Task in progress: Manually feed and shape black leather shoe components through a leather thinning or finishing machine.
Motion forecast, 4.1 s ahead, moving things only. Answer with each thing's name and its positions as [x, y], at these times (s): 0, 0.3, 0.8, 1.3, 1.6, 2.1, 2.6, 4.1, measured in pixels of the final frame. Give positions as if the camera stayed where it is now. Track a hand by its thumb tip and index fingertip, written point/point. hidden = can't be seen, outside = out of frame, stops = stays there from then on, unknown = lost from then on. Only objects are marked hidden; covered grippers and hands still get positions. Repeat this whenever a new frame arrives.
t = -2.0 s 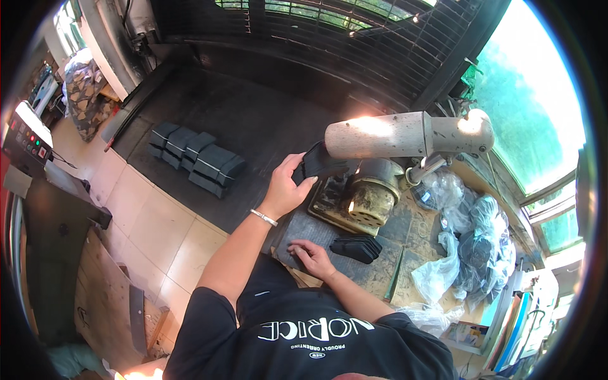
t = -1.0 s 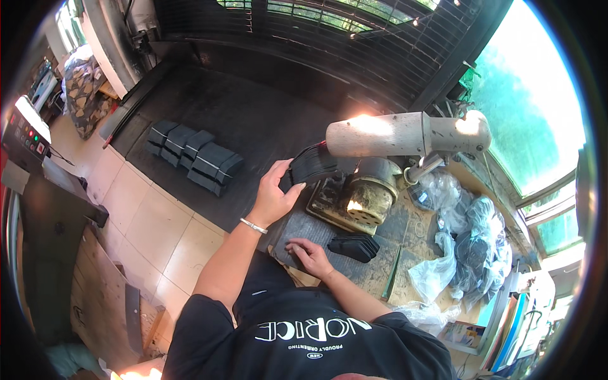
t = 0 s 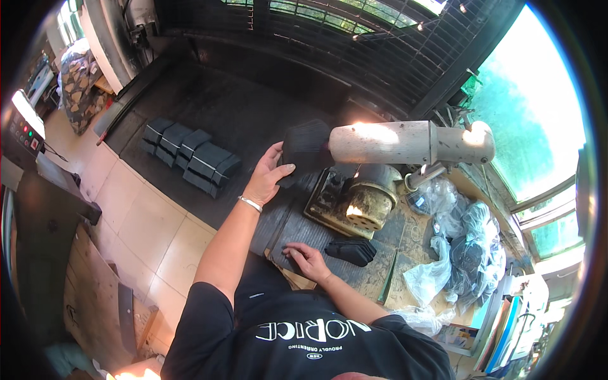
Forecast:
stack of black leather pieces: [306, 145] [307, 159] [306, 161] [305, 137] [307, 140] [307, 161] [310, 187] [273, 199]
left hand: [293, 168]/[291, 143] [291, 178]/[292, 153] [288, 181]/[291, 155] [290, 158]/[290, 136] [292, 162]/[291, 140] [289, 178]/[293, 154] [288, 202]/[294, 176] [262, 220]/[252, 191]

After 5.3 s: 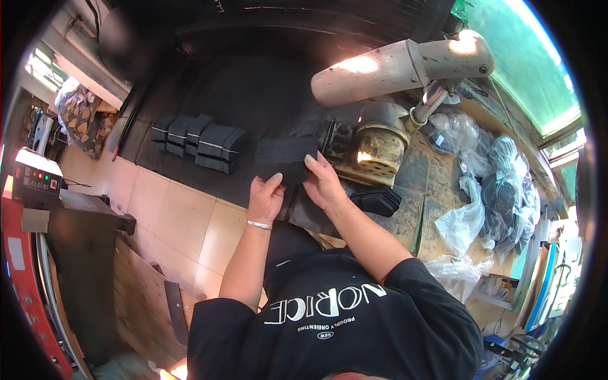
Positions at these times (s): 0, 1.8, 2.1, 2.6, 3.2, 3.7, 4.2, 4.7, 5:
stack of black leather pieces: [284, 159] [284, 111] [287, 116] [284, 101] [291, 94] [293, 108] [293, 96] [297, 96] [300, 106]
left hand: [281, 174]/[277, 159] [282, 130]/[275, 118] [283, 136]/[277, 124] [284, 117]/[280, 107] [294, 109]/[290, 101] [294, 126]/[291, 116] [296, 111]/[295, 100] [302, 114]/[301, 104] [300, 125]/[300, 116]
right hand: [307, 157]/[299, 142] [316, 205]/[311, 198] stops

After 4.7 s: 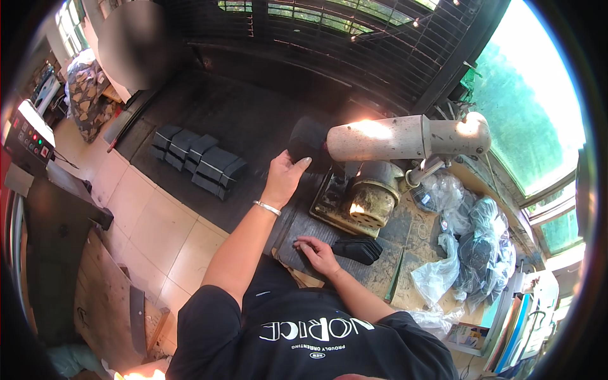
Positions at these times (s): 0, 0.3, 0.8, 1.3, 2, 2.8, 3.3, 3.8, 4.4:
stack of black leather pieces: [308, 142] [309, 152] [312, 138] [310, 150] [316, 141] [316, 152] [323, 159] [319, 156] [329, 174]
left hand: [309, 159]/[310, 149] [306, 170]/[307, 160] [314, 153]/[315, 146] [311, 167]/[312, 159] [320, 155]/[323, 147] [317, 166]/[320, 161] [322, 167]/[325, 161] [319, 166]/[323, 159] [319, 178]/[323, 169]

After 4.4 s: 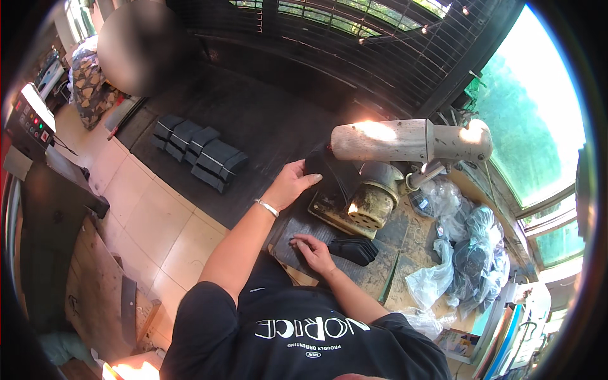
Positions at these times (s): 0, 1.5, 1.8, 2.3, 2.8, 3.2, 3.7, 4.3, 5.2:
stack of black leather pieces: [329, 173] [320, 166] [312, 157] [297, 152] [308, 152] [302, 146] [323, 157] [309, 136] [311, 140]
left hand: [319, 176]/[324, 167] [311, 175]/[313, 154] [302, 171]/[304, 150] [283, 170]/[282, 150] [301, 167]/[299, 152] [291, 160]/[292, 149] [320, 168]/[322, 152] [308, 150]/[306, 134] [304, 158]/[302, 142]

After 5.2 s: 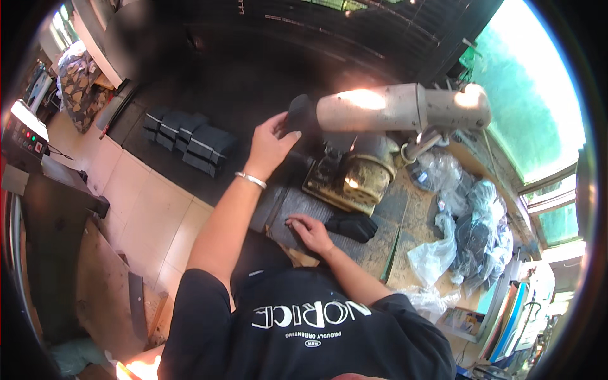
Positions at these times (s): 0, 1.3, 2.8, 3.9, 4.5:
stack of black leather pieces: [301, 116] [230, 171] stops
stack of black leather pieces: [351, 227] [351, 226] [343, 242] [346, 240] [351, 245]
left hand: [295, 134]/[292, 118] [301, 221]/[300, 190] [344, 254]/[353, 226] [340, 252]/[349, 239] [331, 262]/[344, 257]
right hand: [295, 224]/[291, 217] [360, 238]/[371, 225] [357, 239]/[357, 229] [359, 241]/[359, 233] [362, 236]/[369, 227]

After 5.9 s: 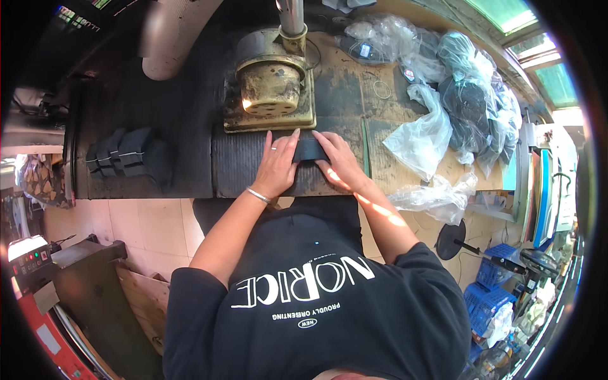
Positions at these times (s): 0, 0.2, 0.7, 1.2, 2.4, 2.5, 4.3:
stack of black leather pieces: [308, 148] [304, 144] [295, 144] [257, 164] [195, 89] [197, 84] [201, 101]
left hand: [295, 164]/[296, 131] [297, 160]/[293, 130] [292, 160]/[267, 129] [260, 178]/[261, 163] [196, 92]/[197, 78] [198, 87]/[199, 74] [201, 108]/[203, 94]
right hand: [320, 162]/[316, 131] [312, 161]/[310, 130] [308, 160]/[308, 132] [265, 163]/[262, 139] [268, 167]/[262, 163] [268, 167]/[262, 163] unknown

